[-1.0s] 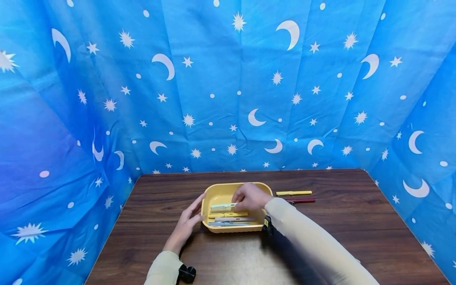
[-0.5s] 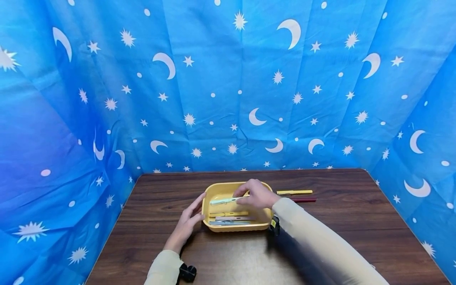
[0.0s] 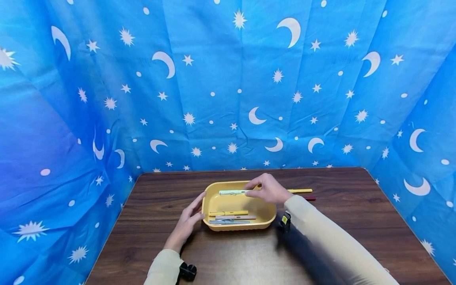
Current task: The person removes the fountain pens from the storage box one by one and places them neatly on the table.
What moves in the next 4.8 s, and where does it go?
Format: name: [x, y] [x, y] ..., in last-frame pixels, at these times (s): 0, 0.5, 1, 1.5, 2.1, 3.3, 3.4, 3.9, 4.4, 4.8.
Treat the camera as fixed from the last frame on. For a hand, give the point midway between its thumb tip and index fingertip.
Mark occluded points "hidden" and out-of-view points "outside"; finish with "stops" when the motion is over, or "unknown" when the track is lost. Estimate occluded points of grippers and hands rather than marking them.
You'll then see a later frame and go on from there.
mint green fountain pen: [238, 192] [251, 186] [270, 182] [286, 185] [296, 195] [300, 209] stops
right hand: [234, 191] [247, 185] [265, 182] [281, 185] [290, 193] [294, 207] stops

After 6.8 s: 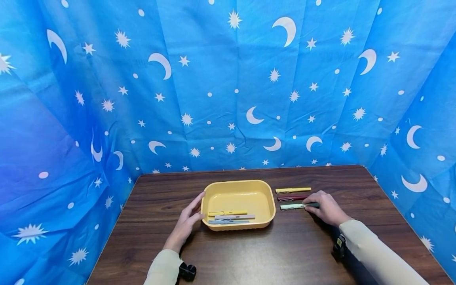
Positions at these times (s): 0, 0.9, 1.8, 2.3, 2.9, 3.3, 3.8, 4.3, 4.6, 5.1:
right hand: [292, 204] [293, 185] [251, 171] [225, 173] [215, 180] [216, 189] [219, 204] [220, 210] [221, 212] [223, 213]

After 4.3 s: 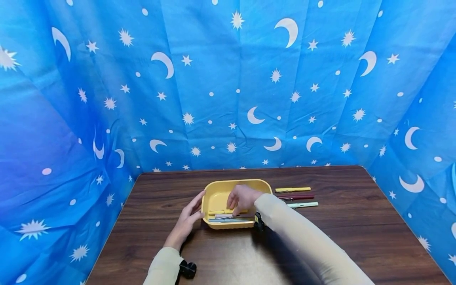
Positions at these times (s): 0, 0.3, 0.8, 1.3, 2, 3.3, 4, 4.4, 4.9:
yellow fountain pen: [227, 211] [228, 211] [229, 211] [229, 211] [229, 204] [260, 187] [284, 188] [294, 191] [300, 204]
right hand: [221, 209] [221, 211] [223, 212] [222, 210] [223, 204] [253, 187] [277, 188] [287, 192] [292, 203]

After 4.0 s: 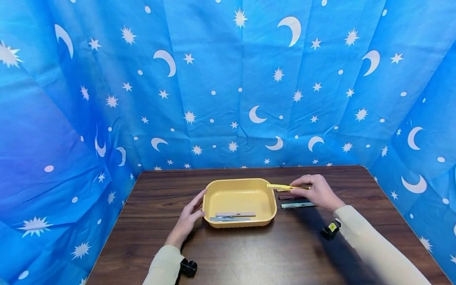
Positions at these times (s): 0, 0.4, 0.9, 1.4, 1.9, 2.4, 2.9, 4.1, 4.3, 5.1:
yellow fountain pen: [286, 188] [295, 191] [301, 203] [302, 211] [304, 215] stops
right hand: [279, 188] [289, 191] [293, 203] [295, 210] stops

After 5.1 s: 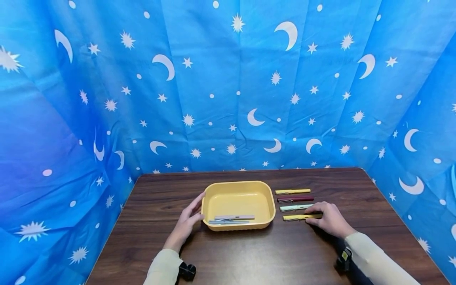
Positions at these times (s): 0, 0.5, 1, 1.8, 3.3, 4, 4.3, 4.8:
right hand: [293, 214] [295, 202] [288, 184] [248, 175] [223, 206] [227, 215] stops

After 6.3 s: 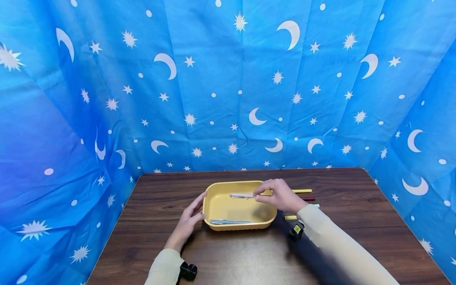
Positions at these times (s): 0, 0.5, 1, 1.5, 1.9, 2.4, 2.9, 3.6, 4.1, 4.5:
pale pink fountain pen: [249, 196] [263, 195] [275, 198] [289, 203] [299, 210] [304, 219] [305, 225] stops
right hand: [244, 196] [258, 195] [269, 198] [282, 202] [293, 210] [297, 218] [298, 222] stops

